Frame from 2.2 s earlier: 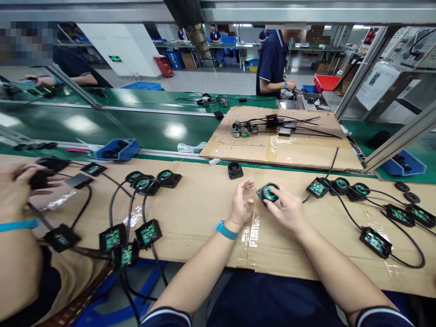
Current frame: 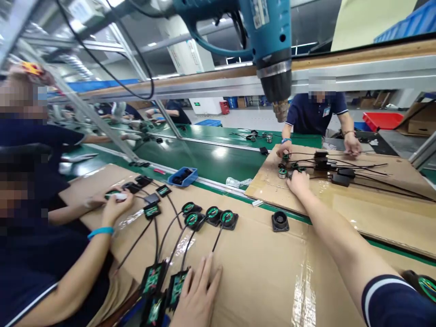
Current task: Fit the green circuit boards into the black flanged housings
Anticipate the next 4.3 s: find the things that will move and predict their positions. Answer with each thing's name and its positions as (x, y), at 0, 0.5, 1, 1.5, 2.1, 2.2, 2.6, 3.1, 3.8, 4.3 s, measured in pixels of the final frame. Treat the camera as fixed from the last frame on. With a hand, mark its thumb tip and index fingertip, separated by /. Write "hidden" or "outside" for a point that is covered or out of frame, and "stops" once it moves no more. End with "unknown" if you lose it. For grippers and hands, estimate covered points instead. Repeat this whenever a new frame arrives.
black flanged housing: (280, 222) (280, 222) (285, 223) (291, 258) (313, 289) (312, 291) (313, 289) (315, 279) (307, 288) (304, 294)
round green circuit board with cable: (285, 173) (328, 279) (312, 326) (313, 320) (326, 296) (321, 295) (316, 289) (317, 277) (309, 289) (307, 292)
white and orange glue tube: hidden hidden hidden hidden hidden hidden hidden (256, 201) (256, 201) (393, 287)
left hand: (208, 289)/(223, 266) (213, 281)/(225, 261) (295, 234)/(290, 220) (303, 274)/(293, 251) (326, 308)/(327, 289) (326, 310)/(327, 289) (329, 310)/(325, 286) (303, 309)/(294, 261) (298, 293)/(297, 276) (295, 276)/(296, 271)
right hand: (289, 179)/(295, 177) (328, 287)/(331, 282) outside/(311, 322) outside/(312, 315) (332, 323)/(337, 297) (330, 321)/(331, 294) (322, 314)/(320, 288) (321, 301)/(319, 281) (313, 320)/(314, 304) (393, 289)/(390, 277)

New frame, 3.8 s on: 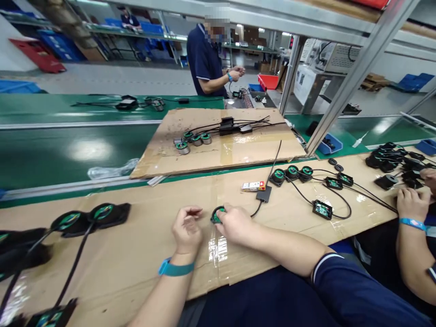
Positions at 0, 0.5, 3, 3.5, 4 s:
white and orange glue tube: (253, 186) (257, 180) (331, 161) (354, 146) (356, 143)
left hand: (188, 218)/(198, 211) (190, 210)/(200, 208) (200, 203)/(202, 209) unknown
right hand: (215, 227)/(218, 219) (261, 182)/(260, 177) (331, 167)/(336, 164) (353, 155)/(356, 150) (345, 147)/(344, 147)

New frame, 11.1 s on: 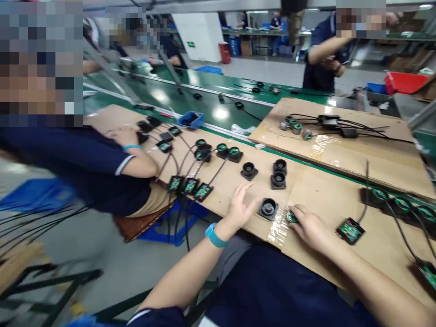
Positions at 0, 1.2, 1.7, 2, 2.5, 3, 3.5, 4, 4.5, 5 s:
black flanged housing: (268, 209) (268, 209) (268, 209) (268, 209) (268, 209) (268, 209) (268, 209) (278, 200) stops
round green circuit board with cable: (293, 216) (289, 208) (289, 208) (288, 208) (287, 207) (288, 207) (288, 209) (300, 205) (299, 205) (302, 198)
cabled green board in black housing: (202, 154) (185, 167) (191, 155) (195, 149) (205, 154) (208, 149) stops
left hand: (254, 197)/(250, 182) (187, 162)/(187, 161) unknown
right hand: (290, 223)/(286, 208) (288, 219)/(287, 205) (287, 218)/(286, 205) (286, 218)/(286, 205) (287, 217)/(286, 204) (287, 217)/(285, 203) (288, 216)/(286, 203) (297, 211)/(298, 197) (295, 211)/(296, 198) (296, 203)/(302, 189)

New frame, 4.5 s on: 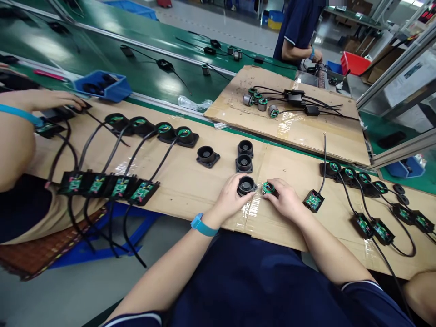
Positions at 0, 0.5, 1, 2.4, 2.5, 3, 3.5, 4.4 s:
black flanged housing: (246, 186) (245, 187) (243, 189) (270, 183) (279, 182) (290, 188) (341, 171) (333, 163)
round green circuit board with cable: (268, 189) (267, 182) (241, 188) (273, 182) (283, 182) (290, 185) (336, 169) (329, 161)
left hand: (254, 192)/(248, 176) (253, 192)/(248, 175) (245, 193)/(249, 178) (244, 201)/(242, 175) (247, 204)/(245, 177) (276, 189)/(273, 174) (310, 170)/(319, 162) (248, 169)/(237, 152)
right hand: (265, 195)/(265, 182) (265, 187)/(271, 172) (242, 194)/(245, 178) (263, 189)/(264, 182) (263, 188)/(265, 179) (320, 194)/(312, 187) (334, 235)/(336, 231) (266, 114)/(268, 110)

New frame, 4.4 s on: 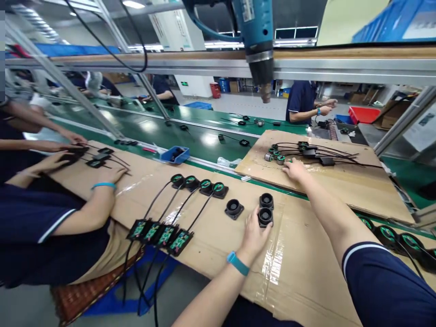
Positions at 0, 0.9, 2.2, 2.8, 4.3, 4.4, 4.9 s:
black flanged housing: (234, 209) (234, 209) (234, 209) (234, 209) (234, 209) (234, 209) (249, 205)
black flanged housing: (265, 217) (280, 238) (282, 241) (280, 241) (282, 241) (285, 237) (289, 232)
round green circuit board with cable: (286, 163) (289, 236) (288, 238) (282, 238) (284, 238) (286, 234) (290, 229)
left hand: (269, 223)/(259, 206) (285, 245)/(284, 229) (287, 247)/(286, 230) (283, 246)/(285, 231) (280, 260)/(271, 215) (268, 244)/(264, 214) (254, 212)/(248, 203)
right hand: (284, 169)/(285, 165) (284, 244)/(285, 230) (283, 245)/(287, 231) (277, 247)/(282, 233) (278, 245)/(282, 235) (281, 242)/(285, 230) (284, 237)/(289, 226)

